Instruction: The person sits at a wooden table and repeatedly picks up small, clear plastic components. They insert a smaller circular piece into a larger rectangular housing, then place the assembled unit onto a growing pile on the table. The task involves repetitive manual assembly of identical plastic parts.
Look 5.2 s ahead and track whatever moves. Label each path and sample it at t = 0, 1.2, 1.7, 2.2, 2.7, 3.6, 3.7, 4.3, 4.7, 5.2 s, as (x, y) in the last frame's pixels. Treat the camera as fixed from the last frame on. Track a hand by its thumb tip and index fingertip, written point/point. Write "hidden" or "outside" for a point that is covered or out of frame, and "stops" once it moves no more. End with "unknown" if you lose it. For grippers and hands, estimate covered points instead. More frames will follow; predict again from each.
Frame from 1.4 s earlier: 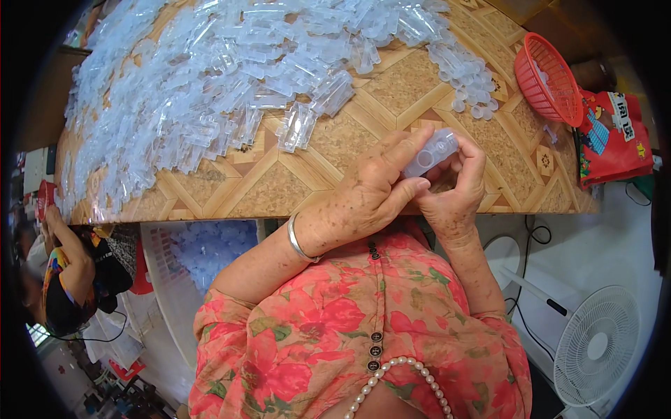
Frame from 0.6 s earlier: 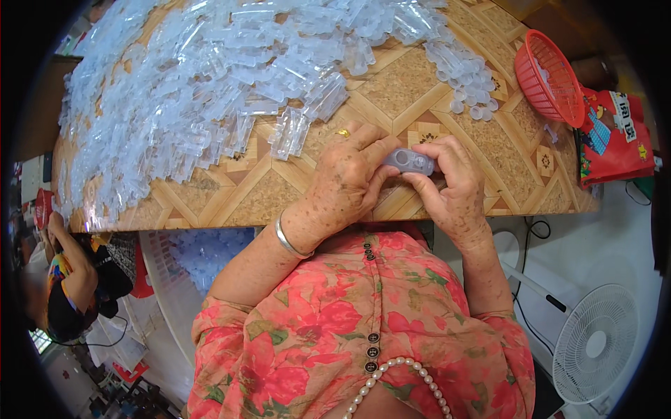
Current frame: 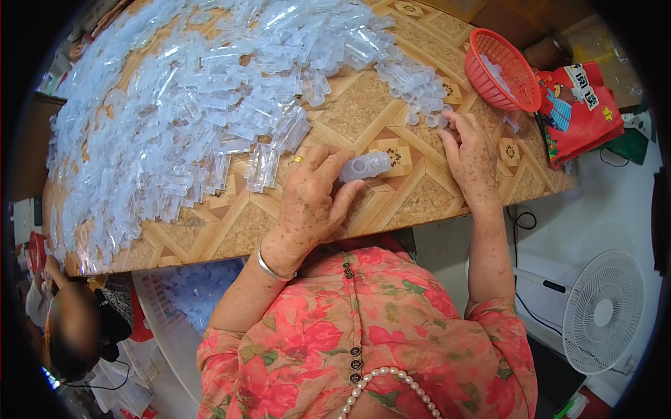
small round plastic cap: (442, 122) (353, 166) hidden hidden hidden hidden hidden hidden hidden hidden
clear plastic housing shell: (262, 168) (262, 168) (262, 168) (262, 168) (262, 168) (262, 168) (262, 168) (265, 178) (323, 180) (356, 159)
clear plastic housing shell: hidden hidden hidden hidden hidden hidden hidden hidden (328, 50) (405, 145)
left hand: (355, 184)/(353, 156) (358, 184)/(354, 154) (359, 176)/(355, 152) (367, 169)/(372, 158) (370, 173)/(376, 164) (212, 266)/(197, 240) (238, 239)/(221, 209) (268, 206)/(259, 187) (317, 204)/(315, 185) (345, 184)/(347, 161)
right hand: (442, 133)/(447, 121) (366, 175)/(371, 156) (382, 156)/(385, 146) (368, 164)/(375, 164) (365, 169)/(377, 167) (381, 165)/(377, 159) (381, 166)/(377, 160) (360, 99)/(367, 79) (316, 64)/(327, 27) (410, 162)/(406, 115)

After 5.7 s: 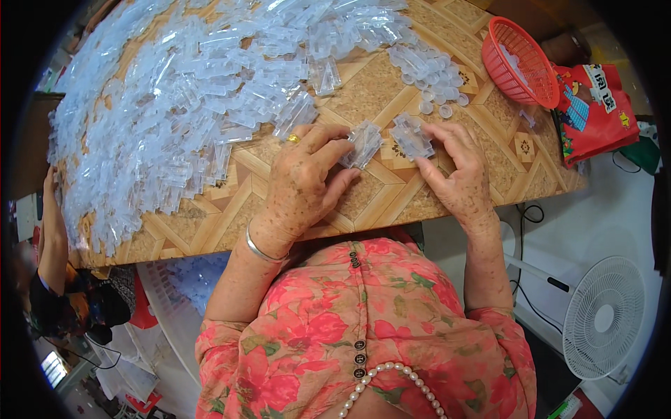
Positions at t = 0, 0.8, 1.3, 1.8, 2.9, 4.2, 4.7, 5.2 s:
clear plastic housing shell: (362, 145) (377, 115) (378, 140) (355, 137) (360, 130) (351, 135) (347, 133) (346, 131)
clear plastic housing shell: (412, 137) (422, 148) (414, 157) (379, 156) stops
clear plastic housing shell: hidden hidden hidden hidden outside (442, 149) (436, 151) (457, 140)
left hand: (351, 174)/(350, 146) (375, 184)/(383, 126) (367, 172)/(367, 149) (344, 163)/(345, 148) (361, 168)/(356, 139) (347, 162)/(344, 142) (342, 159)/(342, 136) (353, 156)/(342, 116)
right hand: (424, 162)/(427, 127) (423, 162)/(437, 121) (407, 181)/(423, 133) (377, 187)/(383, 130) outside (451, 172)/(465, 146) (428, 173)/(453, 127) (451, 156)/(455, 117)

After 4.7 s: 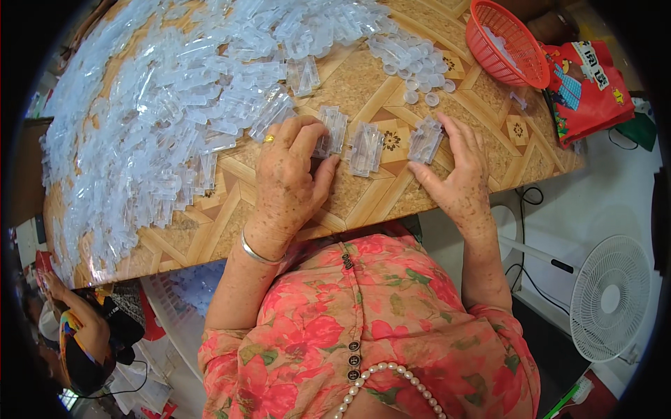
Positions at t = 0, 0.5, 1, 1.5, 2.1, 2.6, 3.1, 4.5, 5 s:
clear plastic housing shell: (365, 149) (365, 149) (365, 149) (371, 146) (387, 152) (375, 162) (382, 168) (383, 163) (375, 161)
clear plastic housing shell: (425, 140) (445, 128) (431, 151) (388, 147) (400, 151) (383, 159) (386, 168) (386, 163) (376, 162)
left hand: (328, 157)/(325, 134) (338, 154)/(322, 114) (356, 175)/(362, 141) (338, 154)/(340, 126) (353, 161)/(342, 116) (365, 171)/(366, 122) (374, 181)/(378, 128) (385, 195)/(378, 126) (365, 184)/(369, 141)
right hand: (418, 163)/(440, 115) (440, 145)/(440, 104) (423, 178)/(422, 146) (384, 173)/(390, 117) (378, 185)/(387, 129) (369, 198)/(381, 126) (371, 202)/(392, 127) (362, 198)/(395, 129) (381, 185)/(392, 135)

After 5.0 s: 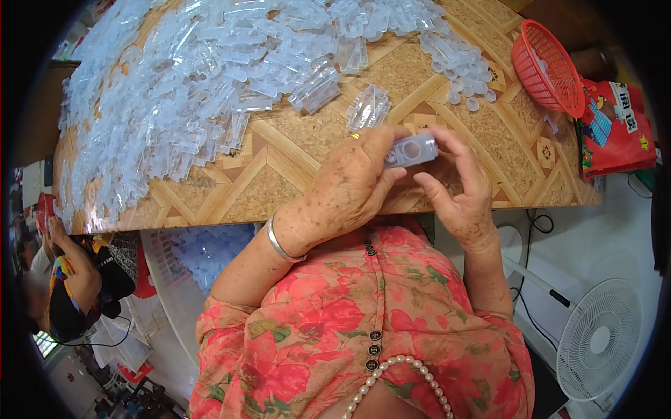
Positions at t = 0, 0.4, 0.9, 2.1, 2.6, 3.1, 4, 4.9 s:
small round plastic cap: (473, 104) (473, 104) hidden (445, 162) (451, 155) (424, 147) (414, 147) hidden
left hand: (396, 172)/(408, 130) (397, 171)/(408, 144) (398, 170)/(406, 127) (397, 174)/(402, 129) (399, 174)/(402, 131) (400, 168)/(405, 134) (396, 167)/(397, 120) (398, 162)/(403, 127)
right hand: (411, 177)/(431, 129) (415, 175)/(425, 147) (451, 133)/(462, 104) (444, 165)/(447, 160) (451, 158)/(460, 144) (423, 162)/(431, 141) (419, 156)/(419, 126) (412, 151)/(417, 135)

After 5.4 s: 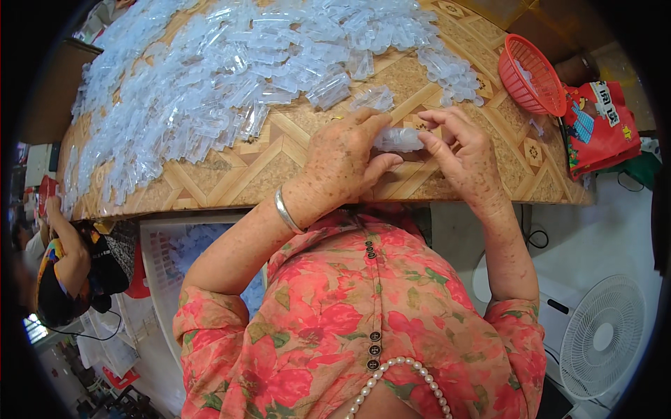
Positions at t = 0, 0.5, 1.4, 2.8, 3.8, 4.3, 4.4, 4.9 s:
clear plastic housing shell: hidden hidden hidden hidden outside (449, 83) (434, 102) (436, 122)
left hand: (394, 155)/(391, 118) (399, 139)/(396, 132) (402, 147)/(400, 142) (395, 96)/(400, 75) (392, 111)/(394, 96) (376, 92)/(378, 80) (370, 87)/(372, 76) (363, 103)/(364, 81)
right hand: (420, 138)/(423, 116) (413, 130)/(408, 138) (410, 135)/(411, 146) (436, 87)/(431, 90) outside (458, 83)/(451, 78) (458, 112)/(452, 101) (419, 144)/(450, 106)

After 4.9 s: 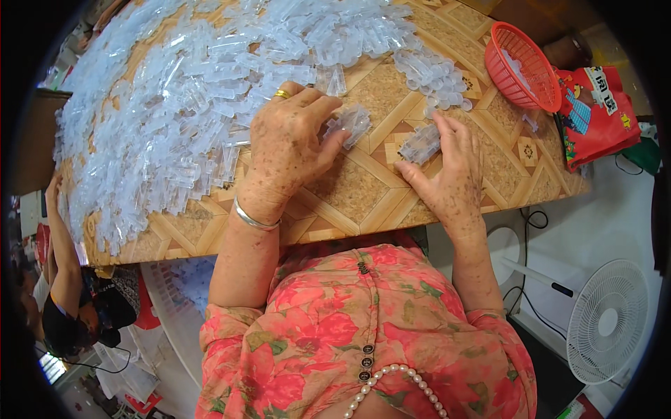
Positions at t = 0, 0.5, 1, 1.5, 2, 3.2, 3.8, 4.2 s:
clear plastic housing shell: (348, 126) (355, 134) (355, 136) (358, 135) (363, 135) hidden (357, 137) (356, 136)
clear plastic housing shell: (421, 144) (391, 137) (379, 128) (405, 136) (386, 146) (377, 152) stops
clear plastic housing shell: hidden hidden hidden hidden hidden outside (464, 143) (435, 172)
left hand: (339, 128)/(336, 104) (332, 124)/(343, 106) (331, 121)/(344, 106) (340, 125)/(349, 111) (351, 135)/(352, 115) (363, 133)/(363, 114) (346, 121)/(350, 105) (345, 119)/(350, 104)
right hand: (405, 161)/(436, 116) (384, 160)/(401, 110) (379, 146)/(392, 106) (422, 132)/(410, 120) (396, 159)/(402, 125) outside (463, 143)/(477, 141) (451, 180)/(464, 166)

